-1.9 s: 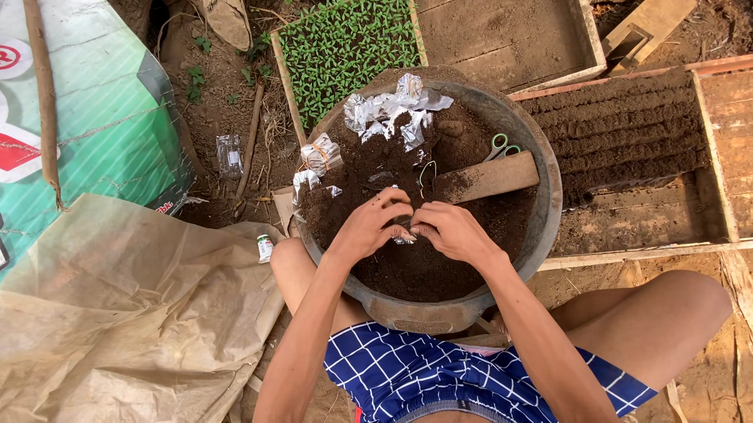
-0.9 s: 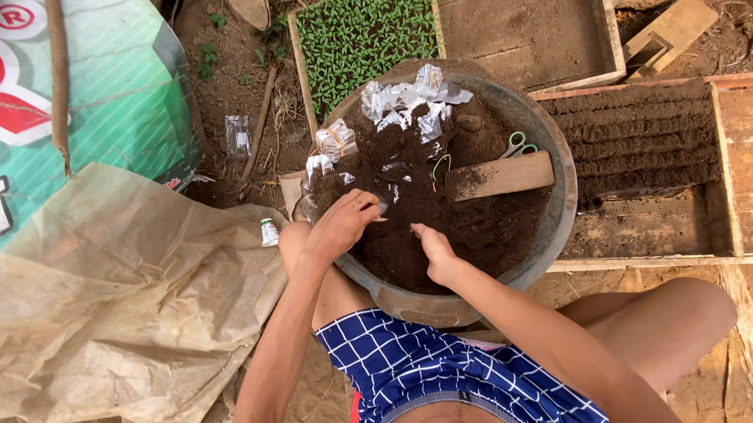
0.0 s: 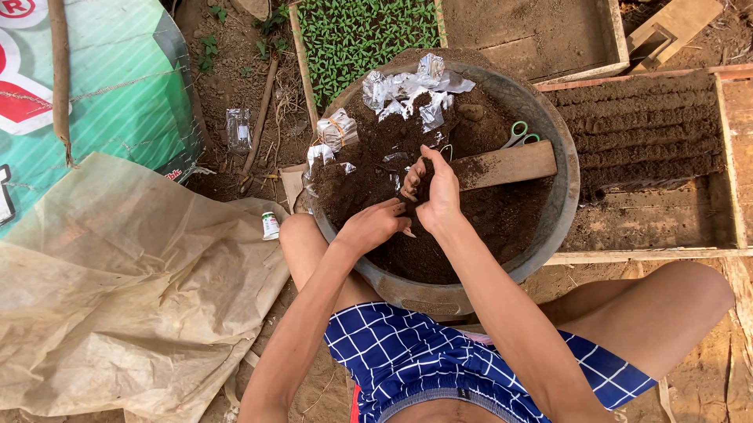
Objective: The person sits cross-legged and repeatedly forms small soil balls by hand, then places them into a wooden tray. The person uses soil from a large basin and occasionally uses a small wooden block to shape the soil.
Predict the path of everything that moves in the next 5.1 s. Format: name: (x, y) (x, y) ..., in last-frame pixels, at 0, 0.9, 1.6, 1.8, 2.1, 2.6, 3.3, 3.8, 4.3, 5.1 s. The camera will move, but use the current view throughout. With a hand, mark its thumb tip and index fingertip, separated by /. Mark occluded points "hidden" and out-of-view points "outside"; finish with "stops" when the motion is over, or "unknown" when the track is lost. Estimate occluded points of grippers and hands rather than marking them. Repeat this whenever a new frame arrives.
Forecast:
left hand: (402, 227)/(402, 225) (400, 220)/(400, 220) (387, 216)/(389, 219) (399, 219)/(383, 169) (414, 212)/(414, 197) (421, 221)/(419, 204) (414, 218)/(412, 204) (424, 220)/(421, 208) (424, 221)/(424, 203) (423, 221)/(415, 200)
right hand: (421, 146)/(422, 172) (410, 156)/(417, 185) (399, 217)/(396, 215) (410, 205)/(407, 205) (417, 201)/(413, 195) (434, 263)/(429, 257) (408, 225)/(407, 207) (419, 215)/(419, 218) (418, 217)/(417, 214) (419, 266)/(416, 251)

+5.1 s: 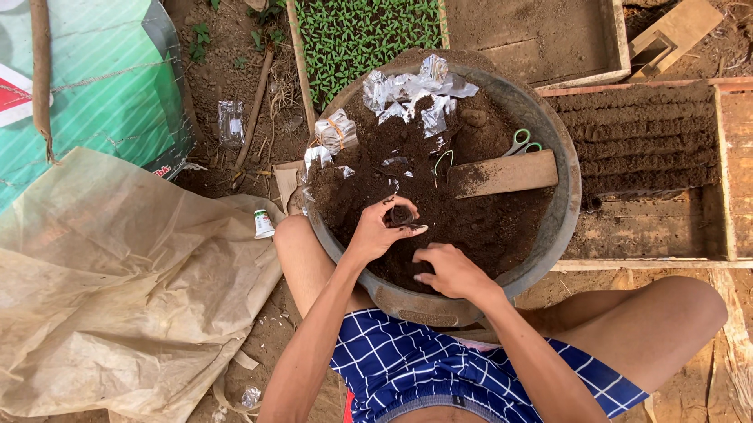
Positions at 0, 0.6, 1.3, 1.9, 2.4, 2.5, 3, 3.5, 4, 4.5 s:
small plastic seedling bag: (399, 216) (406, 221) (406, 215) (405, 221) (405, 221) (403, 221) (399, 218) (407, 220) (409, 224) (413, 225)
right hand: (417, 275)/(415, 259) (424, 224)/(413, 211) (413, 278)/(413, 261) (424, 223)/(416, 212) (424, 233)/(425, 227) (421, 232)/(419, 224) (413, 231)/(411, 210) (429, 276)/(421, 269) (436, 220)/(425, 212) (419, 232)/(423, 222)

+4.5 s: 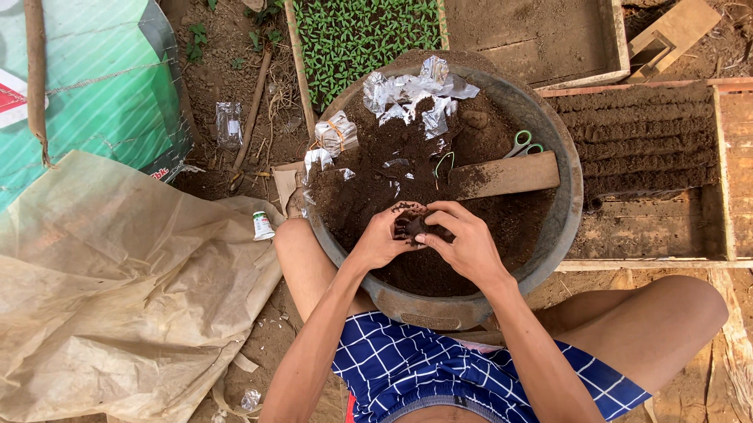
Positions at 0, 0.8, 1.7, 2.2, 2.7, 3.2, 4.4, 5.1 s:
small plastic seedling bag: (414, 227) (439, 223) (426, 227) (424, 216) (423, 219) (420, 221) (626, 206) (597, 207)
left hand: (426, 240)/(427, 206) (441, 249)/(445, 198) (437, 240)/(440, 220) (438, 230)/(435, 206) (438, 228)/(435, 206) (430, 231)/(430, 209) (433, 240)/(435, 214) (424, 231)/(420, 213)
right hand: (421, 233)/(424, 223) (446, 230)/(449, 224) (432, 243)/(433, 221) (457, 218)/(456, 202) (449, 236)/(443, 229) (424, 239)/(426, 218) (619, 197)/(629, 200) (592, 214)/(611, 201)

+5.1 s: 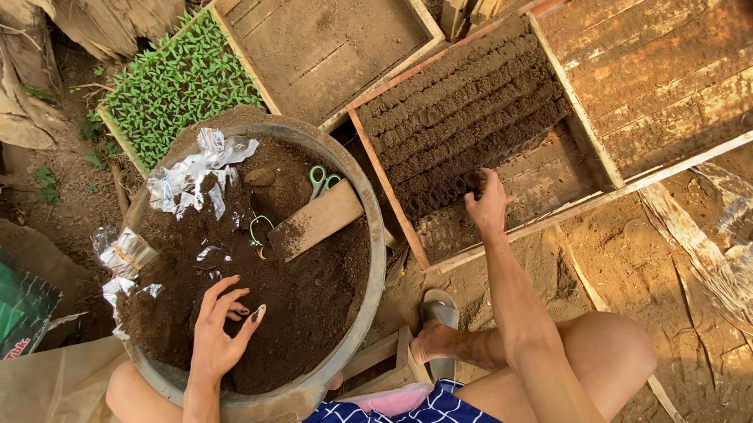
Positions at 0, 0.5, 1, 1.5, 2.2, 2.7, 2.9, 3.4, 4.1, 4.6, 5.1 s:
flat wooden block: (316, 221) (316, 221) (321, 216) (332, 224) (325, 204) (465, 219) (453, 214) (460, 208) (451, 201) (445, 204) (441, 206)
left hand: (258, 312)/(251, 292) (261, 314)/(254, 294) (311, 254)/(284, 222) (318, 240)/(313, 242) (300, 228)/(300, 226) (441, 255)/(446, 250) (427, 236)/(426, 235) (434, 228)/(432, 234) (425, 219)/(416, 226) (414, 217)/(417, 226) (415, 220)/(419, 226)
right hand: (470, 192)/(482, 170) (463, 194)/(473, 176) (462, 197)/(473, 177) (462, 194)/(473, 176) (463, 196)/(473, 176) (483, 202)/(471, 174) (483, 196)/(471, 175) (491, 162)/(476, 171) (466, 190)/(483, 180) (463, 188)/(475, 179) (445, 193)/(469, 198)

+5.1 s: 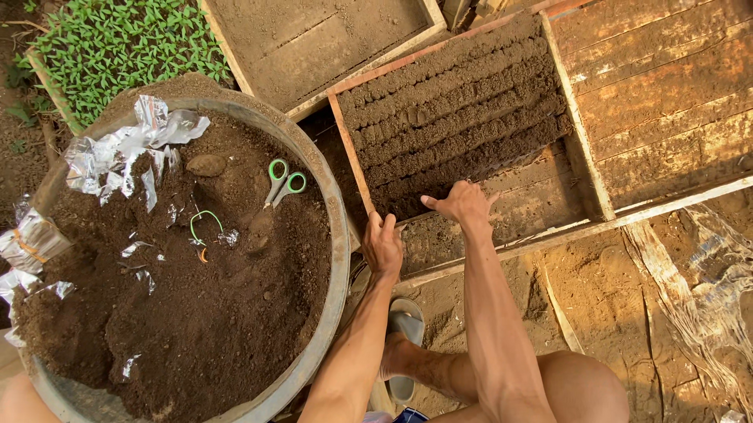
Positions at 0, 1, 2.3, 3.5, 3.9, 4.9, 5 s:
flat wooden block: (418, 216) (418, 216) (162, 267) (59, 269) stops
small plastic seedling bag: hidden hidden hidden (198, 243) (192, 259) (180, 278) (176, 283)
left hand: (388, 226)/(392, 234) (385, 230)/(391, 231) (132, 277)/(126, 265) (184, 248)/(188, 250) (168, 249)/(173, 256) (153, 258)/(157, 281) (150, 258)/(160, 274)
right hand: (424, 201)/(449, 209) (419, 199)/(453, 193) (188, 211)/(210, 200) (210, 228)/(227, 227) (203, 246)/(203, 238) (179, 254)/(182, 255) (169, 259)/(175, 263)

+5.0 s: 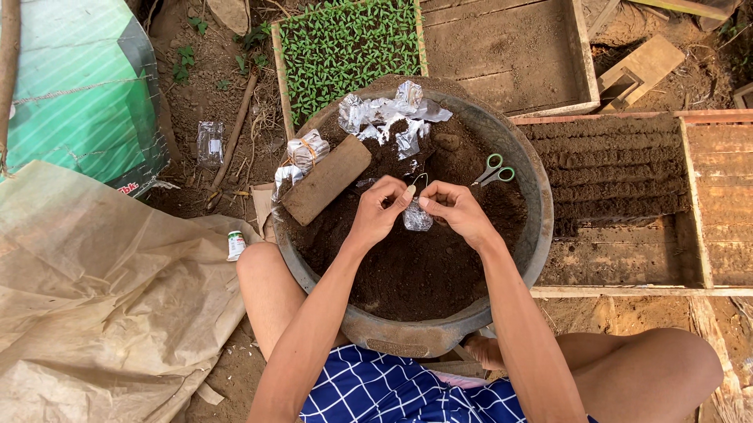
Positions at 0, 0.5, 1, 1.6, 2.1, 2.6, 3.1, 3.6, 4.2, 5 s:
small plastic seedling bag: (416, 215) (416, 225) (409, 211) (412, 229) (400, 221) (394, 226) (389, 221) (392, 225) (398, 233) (388, 237)
left hand: (414, 190)/(407, 205) (413, 197)/(405, 211) (404, 206)/(406, 212) (405, 236)/(401, 242) (398, 238)/(395, 238) (394, 232)/(397, 240) (390, 233)/(392, 237) (377, 222)/(384, 230) (395, 237)/(391, 242) (385, 245)/(390, 251)
right hand: (417, 197)/(417, 202) (415, 206)/(426, 222) (426, 198)/(426, 203) (427, 217)/(420, 212) (411, 210)/(402, 206) (424, 277)/(424, 262) (401, 212)/(392, 205) (402, 233)/(398, 231) (407, 236)/(401, 230) (400, 229)/(395, 216)

